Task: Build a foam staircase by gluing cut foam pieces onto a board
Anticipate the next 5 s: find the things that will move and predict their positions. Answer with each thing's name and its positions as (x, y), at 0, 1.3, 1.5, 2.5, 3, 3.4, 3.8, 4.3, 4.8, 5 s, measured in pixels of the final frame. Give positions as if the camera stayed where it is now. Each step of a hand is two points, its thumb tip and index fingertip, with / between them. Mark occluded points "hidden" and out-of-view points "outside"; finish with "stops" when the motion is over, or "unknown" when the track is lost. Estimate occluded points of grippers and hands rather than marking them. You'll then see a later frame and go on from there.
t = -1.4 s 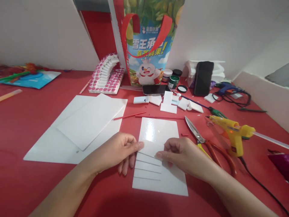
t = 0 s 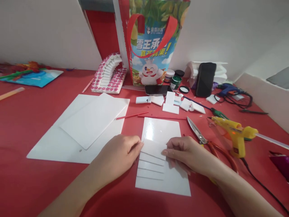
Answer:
white foam base board with steps: (163, 156) (163, 156) (163, 156) (163, 156) (163, 156) (163, 156) (163, 156) (163, 148) (189, 153) (202, 170)
small white foam step: (154, 149) (154, 150) (155, 150) (155, 150) (154, 150) (155, 151) (154, 151) (154, 150) (155, 163) (155, 167)
left hand: (143, 144)/(134, 157) (150, 149)/(138, 155) (150, 148)/(138, 155) (148, 145)/(138, 154) (149, 146)/(138, 154) (152, 149)/(138, 153) (150, 149)/(138, 154) (147, 148)/(135, 151) (144, 155)/(140, 152) (145, 156)/(140, 153)
right hand: (160, 151)/(172, 162) (159, 154)/(171, 162) (159, 153)/(171, 161) (159, 152)/(171, 162) (160, 152)/(172, 163) (160, 152)/(171, 162) (165, 144)/(174, 156) (190, 122)/(194, 112) (219, 169)/(219, 174) outside/(227, 171)

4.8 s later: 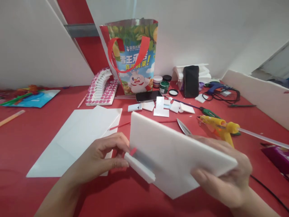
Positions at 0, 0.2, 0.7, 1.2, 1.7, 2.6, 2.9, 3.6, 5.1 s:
white foam base board with steps: (169, 154) (178, 169) (156, 174) (148, 173) (157, 150) (152, 162) (154, 159) (154, 149) (154, 149)
small white foam step: (140, 167) (140, 171) (140, 167) (139, 163) (139, 159) (141, 159) (146, 154) (145, 146) (146, 146)
small red straw piece: (177, 137) (177, 137) (177, 137) (177, 137) (177, 137) (177, 137) (177, 137) (177, 137) (153, 138)
left hand: (130, 160)/(127, 158) (130, 161)/(127, 159) (128, 157)/(126, 157) (131, 151)/(126, 153) (133, 149)/(133, 144) (138, 156)/(132, 129) (140, 201)/(144, 139) (142, 176)/(144, 135) (153, 150)/(151, 140)
right hand: (183, 165)/(187, 170) (193, 210)/(179, 166) (203, 200)/(177, 174) (191, 201)/(174, 176) (180, 131)/(177, 149) (162, 132)/(163, 127) (158, 127)/(160, 127) (199, 124)/(199, 133) (158, 140)/(154, 140)

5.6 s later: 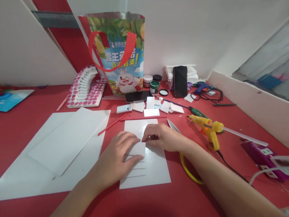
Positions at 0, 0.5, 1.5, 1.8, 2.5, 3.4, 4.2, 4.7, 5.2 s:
left hand: (143, 154)/(141, 143) (143, 155)/(140, 141) (126, 137)/(125, 134) (130, 141)/(129, 138) (132, 145)/(138, 137) (137, 151)/(144, 147) (136, 150)/(142, 142) (116, 133)/(122, 129) (105, 130)/(109, 129)
right hand: (147, 142)/(143, 144) (148, 144)/(143, 143) (147, 142)/(144, 144) (147, 142)/(144, 144) (147, 142)/(142, 143) (147, 142)/(142, 143) (147, 141)/(141, 142) (148, 137)/(146, 139) (150, 134)/(153, 138)

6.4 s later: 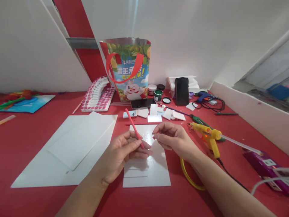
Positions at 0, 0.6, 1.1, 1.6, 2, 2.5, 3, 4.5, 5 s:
shorter red straw: (135, 128) (155, 131) (146, 135) (127, 121) (119, 125) stops
long red straw: (145, 124) (145, 124) (145, 124) (145, 124) (148, 125) (149, 125) (151, 117) (145, 139) (145, 138)
small red straw piece: (154, 137) (159, 129) (152, 137) (175, 113) (180, 112) (178, 113) (176, 115) (149, 137) (149, 137)
left hand: (142, 140)/(142, 141) (146, 149)/(149, 150) (138, 142)/(141, 140) (124, 120)/(128, 122) (133, 123)/(138, 126) (134, 124)/(134, 129) (123, 121)/(131, 125) (144, 142)/(145, 147) (144, 142)/(144, 153)
right hand: (153, 136)/(155, 136) (159, 128)/(163, 129) (153, 135)/(154, 136) (174, 113)/(175, 115) (178, 112)/(177, 112) (176, 113)/(176, 113) (174, 115)/(173, 115) (145, 140)/(148, 136) (143, 141)/(149, 140)

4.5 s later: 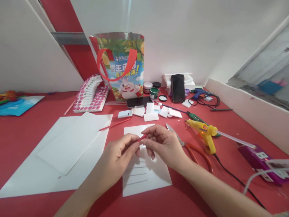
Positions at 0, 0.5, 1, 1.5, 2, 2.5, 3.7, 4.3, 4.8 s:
long red straw: (141, 139) (142, 138) (139, 139) (139, 139) (139, 140) (139, 140) (128, 136) (127, 140) (121, 137)
small red straw piece: (144, 137) (144, 138) (142, 138) (142, 138) (142, 139) (143, 138) (159, 129) (157, 129) (157, 129)
left hand: (140, 142)/(142, 147) (140, 142)/(140, 153) (137, 143)/(133, 158) (137, 143)/(135, 156) (137, 143)/(135, 157) (137, 143)/(133, 158) (130, 136)/(130, 148) (131, 136)/(132, 149) (129, 136)/(128, 148)
right hand: (141, 140)/(144, 135) (139, 142)/(145, 140) (142, 141)/(143, 140) (142, 138)/(144, 140) (141, 139)/(145, 141) (141, 141)/(144, 139) (165, 126)/(164, 129) (190, 157)/(187, 153) (182, 155)/(178, 145)

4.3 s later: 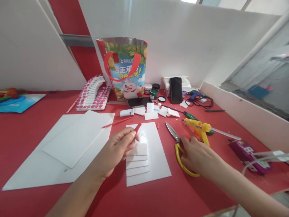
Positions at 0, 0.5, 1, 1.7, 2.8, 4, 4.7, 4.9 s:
long red straw: (137, 128) (135, 127) (136, 127) (143, 137) (144, 138) (130, 176) (127, 108) (137, 114)
scissors with yellow and red handles: (178, 140) (178, 135) (170, 141) (157, 144) (158, 146) (171, 151) (176, 134) (177, 134)
left hand: (135, 130)/(137, 142) (134, 130)/(133, 141) (135, 130)/(137, 141) (141, 139)/(140, 151) (142, 140)/(142, 152) (154, 142)/(158, 155) (127, 107)/(127, 106) (135, 113)/(137, 114)
right hand: (187, 151)/(184, 148) (180, 148)/(177, 140) (170, 162)/(172, 143) (157, 178)/(157, 146) (155, 178)/(156, 147) (167, 162)/(168, 163) (176, 137)/(180, 139) (177, 137)/(180, 140)

